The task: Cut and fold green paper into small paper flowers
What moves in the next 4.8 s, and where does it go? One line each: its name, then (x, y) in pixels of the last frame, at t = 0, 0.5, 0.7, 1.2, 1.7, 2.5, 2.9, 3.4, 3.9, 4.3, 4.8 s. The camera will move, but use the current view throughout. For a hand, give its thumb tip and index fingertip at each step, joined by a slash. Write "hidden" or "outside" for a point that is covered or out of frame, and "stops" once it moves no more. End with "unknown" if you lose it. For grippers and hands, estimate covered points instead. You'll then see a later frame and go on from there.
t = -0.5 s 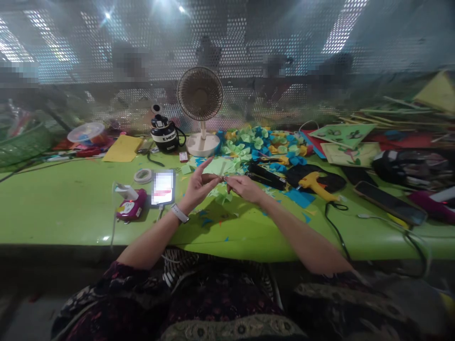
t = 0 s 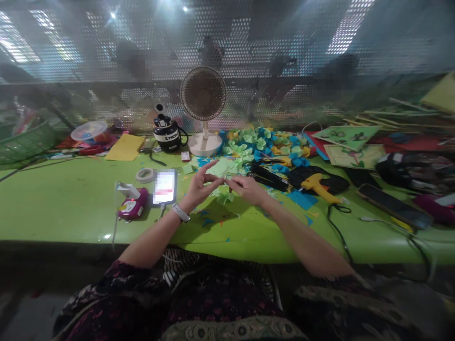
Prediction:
left hand: (224, 181)/(218, 161) (221, 177)/(216, 159) (219, 176)/(215, 158) (218, 174)/(212, 158) (217, 173)/(208, 154) (219, 175)/(212, 159) (220, 175)/(217, 166) (221, 176)/(218, 176) (222, 178)/(219, 177) (222, 178)/(220, 177) (224, 179)/(223, 177)
right hand: (227, 182)/(233, 192) (225, 185)/(226, 188) (223, 186)/(224, 187) (221, 187)/(223, 193) (222, 185)/(220, 186) (224, 182)/(221, 183) stops

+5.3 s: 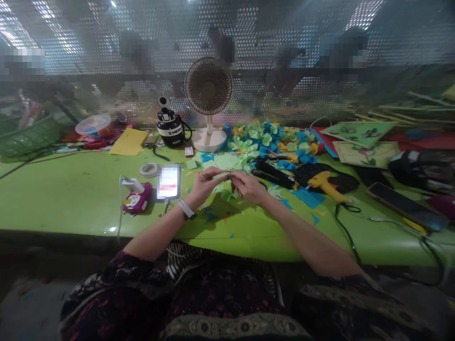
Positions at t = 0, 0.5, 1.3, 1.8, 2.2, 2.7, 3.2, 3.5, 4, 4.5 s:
left hand: (229, 177)/(228, 174) (227, 174)/(225, 176) (225, 175)/(225, 174) (228, 175)/(225, 176) (227, 173)/(223, 177) (226, 173)/(222, 177) (225, 172)/(221, 175) (224, 171)/(218, 177) (227, 174)/(224, 173) (225, 172)/(221, 173)

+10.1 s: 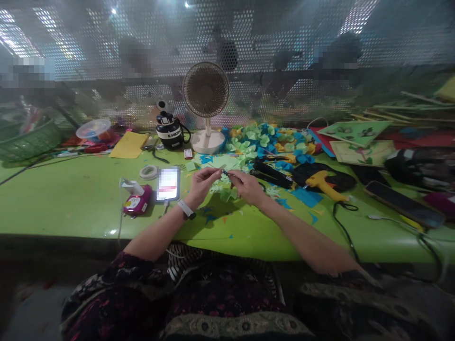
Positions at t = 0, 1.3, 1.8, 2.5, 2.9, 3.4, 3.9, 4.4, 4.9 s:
small light green paper flower: (223, 173) (225, 173) (224, 173) (224, 174) (220, 174) (202, 167) (213, 165) (213, 165) (210, 163)
left hand: (222, 172)/(220, 173) (224, 174)/(221, 173) (223, 174)/(220, 174) (223, 173)/(221, 173) (219, 170)/(217, 171) (200, 157)/(200, 159) (214, 165)/(214, 162) (214, 165)/(215, 164) (211, 162)/(212, 162)

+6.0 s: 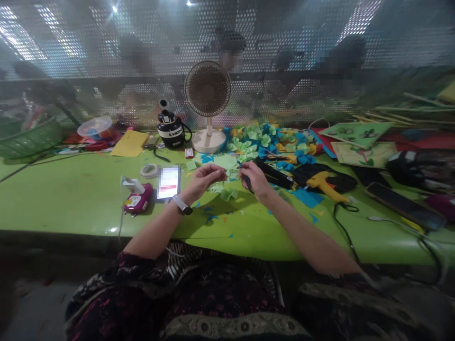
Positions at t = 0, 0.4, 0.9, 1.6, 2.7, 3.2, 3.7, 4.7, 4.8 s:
small light green paper flower: (225, 174) (228, 178) (228, 180) (233, 178) (235, 177) (229, 178) stops
thin dark pen-like tool: (246, 178) (238, 176) (238, 176) (246, 171) (251, 170) (247, 169) (237, 176) stops
left hand: (221, 172)/(221, 171) (223, 176)/(227, 166) (225, 179)/(229, 170) (231, 183)/(229, 180) (232, 184)/(234, 180) (227, 177)/(226, 178) (224, 175)/(224, 173) stops
right hand: (240, 168)/(242, 169) (234, 180)/(230, 176) (230, 184)/(232, 182) (230, 175)/(238, 174) (235, 169)/(243, 171) (237, 165)/(240, 175) (231, 175)/(239, 187) (230, 179)/(238, 190) (230, 179)/(237, 190)

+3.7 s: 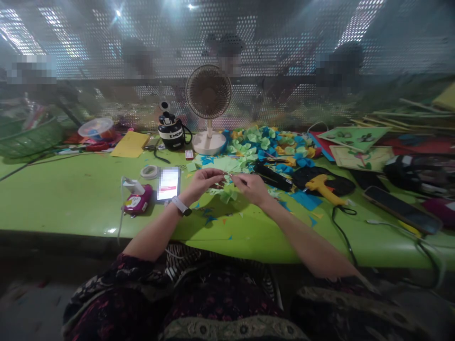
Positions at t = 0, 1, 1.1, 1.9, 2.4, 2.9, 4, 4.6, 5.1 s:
right hand: (231, 177)/(238, 189) (230, 181)/(238, 192) (230, 181)/(237, 192) (225, 184)/(224, 178) stops

